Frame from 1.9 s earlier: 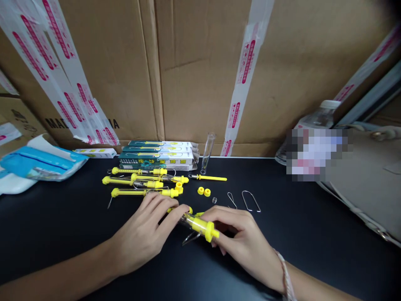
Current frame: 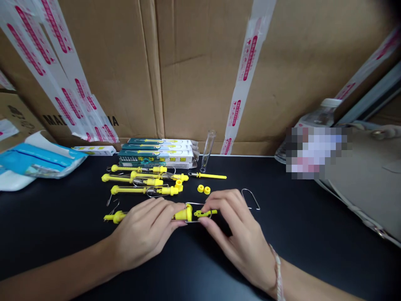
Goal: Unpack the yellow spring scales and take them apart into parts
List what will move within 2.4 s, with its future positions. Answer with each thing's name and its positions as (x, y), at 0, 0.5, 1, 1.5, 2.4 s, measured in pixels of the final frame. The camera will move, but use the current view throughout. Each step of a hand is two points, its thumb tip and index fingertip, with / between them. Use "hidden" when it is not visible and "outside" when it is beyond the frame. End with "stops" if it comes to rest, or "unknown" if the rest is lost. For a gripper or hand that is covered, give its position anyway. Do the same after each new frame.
yellow spring scale (rod, spring and hook): (150, 217) (149, 220) (149, 222) (147, 227) (148, 229)
yellow flanged end cap: (184, 214) (186, 214) (188, 218) (189, 224) (191, 224)
left hand: (182, 218)/(185, 211) (182, 219)/(187, 209) (183, 221)/(190, 214) (185, 227)/(189, 217) (187, 230)/(190, 219)
right hand: (203, 216)/(202, 212) (195, 226)/(194, 235) (203, 225)/(197, 239) (203, 231)/(200, 249) (194, 229)/(201, 245)

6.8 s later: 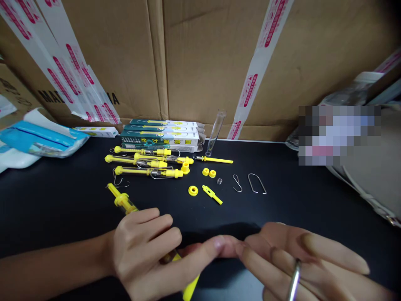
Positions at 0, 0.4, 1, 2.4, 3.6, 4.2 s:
yellow spring scale (rod, spring and hook): (141, 223) (142, 222) (146, 211) (149, 202) (144, 211) (142, 211)
U-shaped metal wire handle: hidden (255, 237) (257, 158) (262, 187) stops
yellow flanged end cap: (190, 287) (191, 261) (192, 222) (194, 205) (206, 200) (213, 194)
clear plastic tube: (130, 207) (128, 207) hidden (158, 202) (163, 208) (161, 208)
left hand: (194, 242)/(208, 242) (192, 231)/(195, 226) (192, 215)/(185, 215) (183, 204)/(191, 201) (191, 206)/(189, 203) (189, 205)/(192, 197)

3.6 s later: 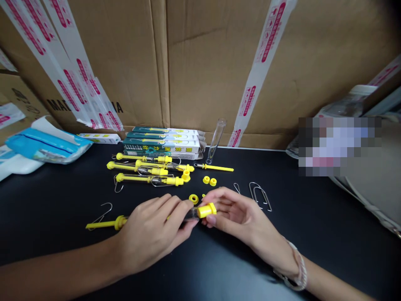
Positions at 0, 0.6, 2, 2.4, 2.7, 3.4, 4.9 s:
yellow spring scale (rod, spring and hook): (144, 220) (143, 220) (143, 217) (145, 214) (157, 213) (154, 215) (153, 214)
yellow flanged end cap: (207, 211) (214, 204) (244, 173) (229, 184) (238, 172) (222, 184) (194, 176)
clear plastic tube: (163, 217) (161, 218) (164, 216) (165, 215) (173, 217) stops
left hand: (192, 216)/(190, 213) (190, 214)/(192, 207) (189, 210)/(194, 202) (190, 213)/(188, 215) (202, 231)/(200, 215) (202, 227)/(189, 218) (193, 219)/(189, 210)
right hand: (207, 220)/(204, 204) (217, 205)/(200, 191) (247, 170)/(240, 158) (235, 182)/(223, 169) (241, 173)/(235, 162) (222, 190)/(217, 178) (181, 182)/(182, 166)

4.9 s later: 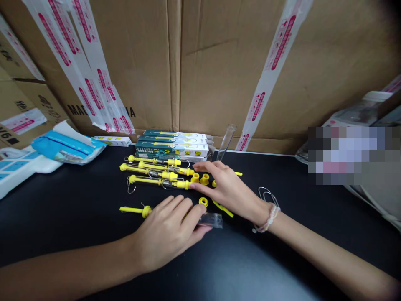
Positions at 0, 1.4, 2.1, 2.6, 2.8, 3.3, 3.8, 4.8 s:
yellow spring scale (rod, spring and hook): (166, 215) (195, 202) (189, 188) (192, 194) (191, 192) (189, 188) (189, 188) (201, 201)
clear plastic tube: (185, 217) (205, 201) (194, 187) (195, 193) (193, 192) (191, 188) (191, 188) (202, 200)
small clear plastic nut: hidden (241, 198) (239, 195) (237, 193) (236, 193) (232, 194) stops
left hand: (205, 221)/(201, 213) (181, 212)/(181, 191) (168, 194)/(183, 185) (171, 198)/(185, 190) (171, 195)/(183, 187) (171, 192)/(182, 186) (171, 193)/(182, 186) (179, 207)/(191, 198)
right hand: (192, 184)/(193, 169) (221, 204)/(217, 195) (233, 184)/(216, 187) (231, 190)/(224, 189) (241, 179)/(235, 178) (239, 193)/(227, 178) (237, 191)/(227, 179) (221, 208)/(217, 180)

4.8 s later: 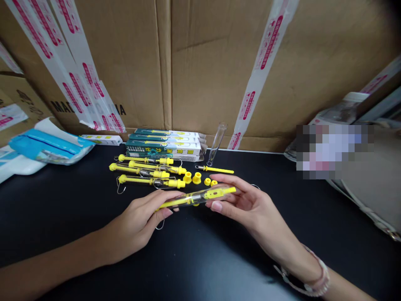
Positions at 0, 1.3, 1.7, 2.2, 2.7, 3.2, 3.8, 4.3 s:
yellow spring scale (rod, spring and hook): (191, 199) (188, 174) (188, 181) (186, 183) (182, 186) (181, 188) (184, 191) (184, 200)
clear plastic tube: (193, 198) (188, 171) (188, 175) (183, 174) (179, 179) (178, 180) (178, 174) (173, 178)
left hand: (169, 206)/(182, 197) (194, 188)/(197, 190) (199, 197)/(203, 195) (201, 197)/(201, 188) (209, 200)/(198, 200) (208, 201)/(195, 200) (204, 191)/(192, 193) (198, 192)/(191, 192)
right hand: (210, 205)/(208, 178) (187, 219)/(194, 208) (185, 218)/(186, 203) (194, 210)/(194, 233) (192, 216)/(193, 237) (190, 214)/(192, 246) (190, 230)/(188, 235) (194, 241)/(181, 233)

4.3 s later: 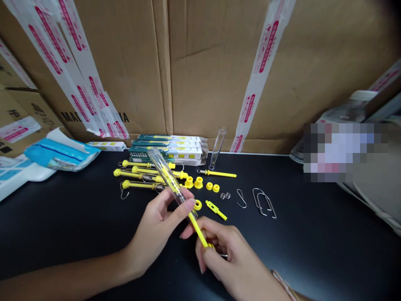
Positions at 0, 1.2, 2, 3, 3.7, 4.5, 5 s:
yellow spring scale (rod, spring and hook): (185, 206) (230, 207) (271, 164) (243, 156) (241, 154) (197, 205) (179, 195)
clear plastic tube: (173, 184) (180, 193) (258, 167) (235, 146) (223, 149) stops
left hand: (198, 198)/(192, 197) (199, 207)/(199, 200) (217, 235)/(207, 217) (217, 235)/(209, 231) (217, 234)/(209, 231) (203, 203)/(207, 208) (182, 184)/(183, 194)
right hand: (195, 248)/(182, 239) (210, 219)/(222, 234) (252, 170)/(252, 161) (225, 163)/(236, 161) (223, 164)/(235, 162) (209, 200)/(192, 223) (195, 218)/(185, 231)

